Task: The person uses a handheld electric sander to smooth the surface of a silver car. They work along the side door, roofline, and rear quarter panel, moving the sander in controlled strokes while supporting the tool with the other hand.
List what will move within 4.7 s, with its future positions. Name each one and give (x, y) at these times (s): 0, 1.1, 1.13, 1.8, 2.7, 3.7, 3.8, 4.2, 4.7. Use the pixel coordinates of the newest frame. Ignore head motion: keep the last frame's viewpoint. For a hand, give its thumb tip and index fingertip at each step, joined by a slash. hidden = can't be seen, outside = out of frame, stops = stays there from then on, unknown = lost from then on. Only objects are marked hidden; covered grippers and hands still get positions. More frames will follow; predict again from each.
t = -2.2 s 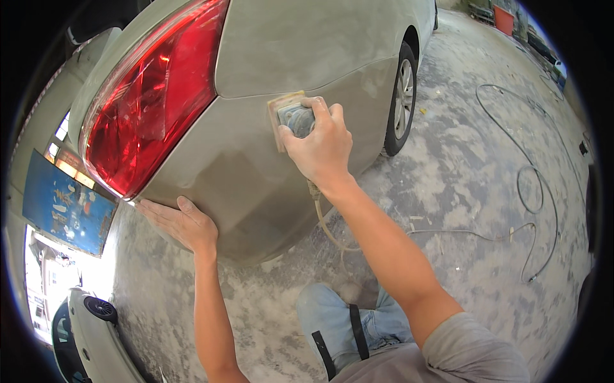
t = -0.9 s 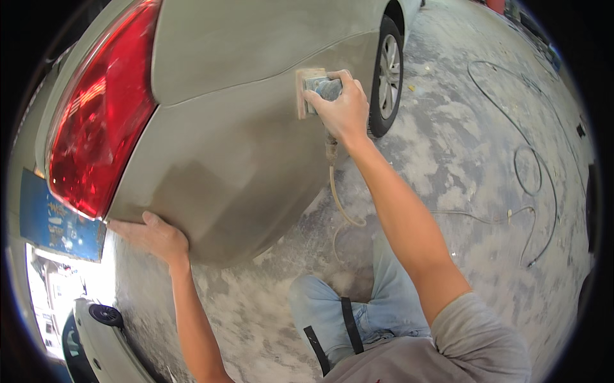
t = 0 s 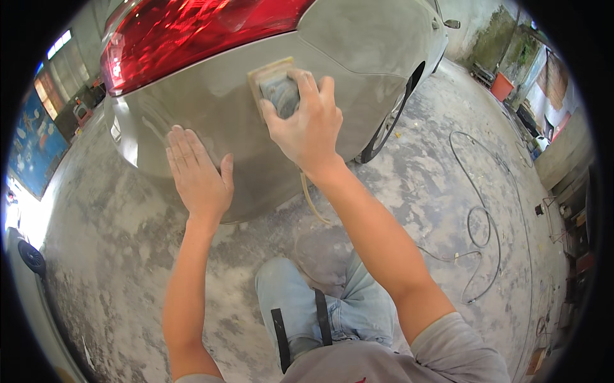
blue handheld pad sander: (277, 93) (226, 123) (223, 116) (246, 136) (217, 104) (227, 154) (232, 158) (251, 158) (297, 134)
left hand: (228, 156)/(187, 130) (228, 175)/(203, 148) (228, 176)/(203, 149) (143, 136)/(128, 136) (197, 155)/(230, 150) (219, 182)/(240, 175) (228, 184)/(248, 179) (254, 186)/(265, 191) (300, 160)/(305, 168)
right hand: (268, 111)/(289, 81) (223, 140)/(234, 102) (223, 135)/(234, 97) (243, 141)/(263, 105) (212, 132)/(239, 85) (233, 183)/(245, 155) (240, 183)/(253, 157) (253, 180)/(268, 149) (293, 152)/(313, 127)

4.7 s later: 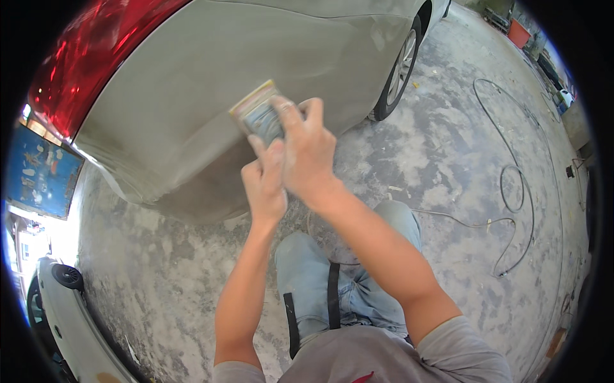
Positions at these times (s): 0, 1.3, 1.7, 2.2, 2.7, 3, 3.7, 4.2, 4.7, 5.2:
blue handheld pad sander: (261, 115) (345, 64) (377, 59) (306, 73) (271, 80) (310, 63) (383, 49) (394, 45) (398, 40) (401, 29)
left hand: (271, 147)/(286, 150) (131, 130)/(91, 144) (128, 133)/(89, 147) (142, 119)/(86, 145) (139, 122)/(86, 151) (137, 124)/(86, 150) (125, 131)/(86, 152) (127, 130)/(86, 156) (129, 131)/(86, 154) (126, 132)/(82, 164)
right hand: (259, 140)/(276, 102) (333, 78)/(358, 55) (365, 65)/(387, 52) (302, 98)/(319, 66) (270, 117)/(271, 76) (305, 90)/(318, 59) (373, 56)/(395, 45) (382, 51)/(402, 45) (390, 41)/(408, 39) (393, 29)/(410, 27)

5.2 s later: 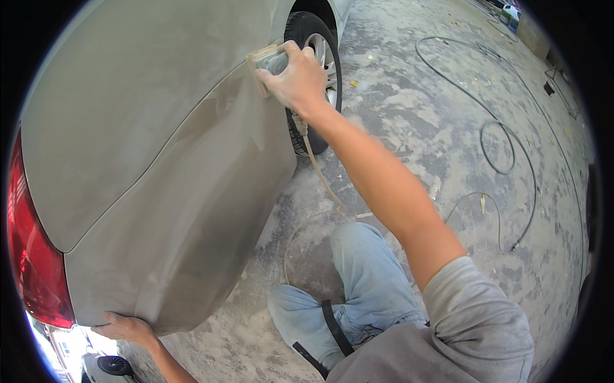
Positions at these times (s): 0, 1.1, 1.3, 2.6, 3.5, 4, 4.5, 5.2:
blue handheld pad sander: (270, 66) (182, 162) (220, 113) (282, 48) (287, 93) (289, 127) (284, 60) (297, 152)
left hand: (103, 312)/(91, 326) (103, 310)/(88, 322) (104, 311)/(89, 321) (104, 315)/(90, 320) (102, 316)/(93, 319) (102, 317)/(91, 321) (96, 320)/(93, 325) (94, 297)/(91, 298)
right hand: (258, 75)/(282, 54) (189, 185)/(188, 149) (216, 132)/(232, 99) (269, 49)/(293, 37) (276, 100)/(297, 81) (279, 134)/(297, 114) (275, 59)/(298, 50) (289, 152)/(307, 143)

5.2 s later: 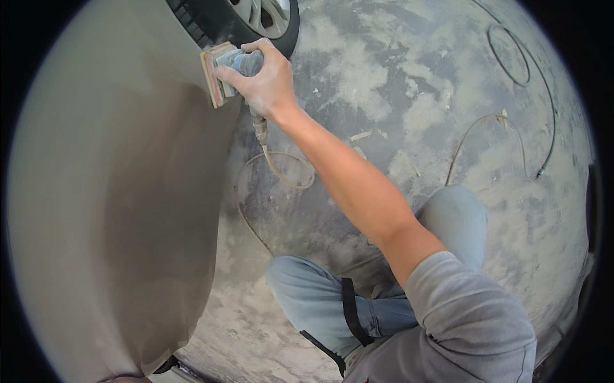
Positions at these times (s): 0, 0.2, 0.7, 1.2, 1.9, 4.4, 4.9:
blue handheld pad sander: (231, 72) (241, 86) (231, 89) (247, 100) (245, 114) (220, 272) (215, 222)
right hand: (216, 75)/(247, 52) (230, 87)/(255, 72) (216, 87)/(245, 77) (247, 82)/(253, 90) (250, 101)/(250, 111) (230, 258)/(230, 264) (216, 218)/(232, 202)

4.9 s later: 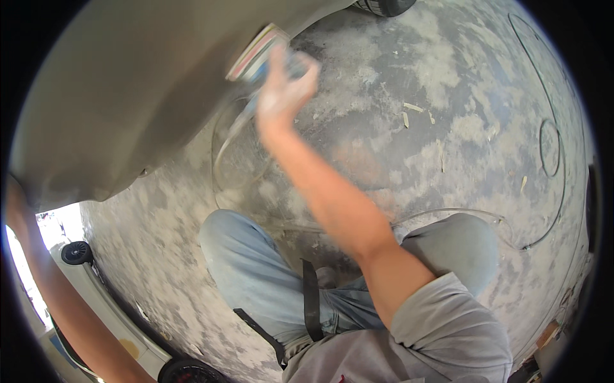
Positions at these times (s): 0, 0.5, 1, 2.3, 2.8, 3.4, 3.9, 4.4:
blue handheld pad sander: (261, 58) (234, 90) (329, 7) (234, 87) (208, 94) (216, 56) outside (221, 36)
right hand: (275, 47)/(291, 56) (218, 92)/(258, 82) outside/(349, 10) (214, 93)/(256, 76) (192, 107)/(236, 71) (198, 86)/(244, 36) (264, 2)/outside (203, 74)/(245, 18)

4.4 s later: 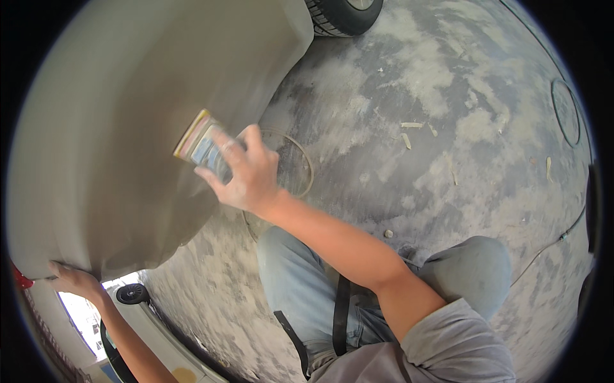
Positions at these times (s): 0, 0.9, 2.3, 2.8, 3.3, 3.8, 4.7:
blue handheld pad sander: (204, 146) (264, 65) (298, 64) (289, 84) (261, 133) (270, 108) (234, 172)
left hand: (51, 258)/(46, 257) (49, 258)/(46, 264) (49, 259)/(50, 259) (51, 260)/(50, 260) (53, 253)/(59, 251) stops
right hand: (204, 172)/(212, 131) (246, 74)/(283, 57) (289, 61)/(307, 68) (288, 69)/(304, 73) (249, 139)/(273, 124) (254, 118)/(283, 99) (223, 181)/(249, 149)

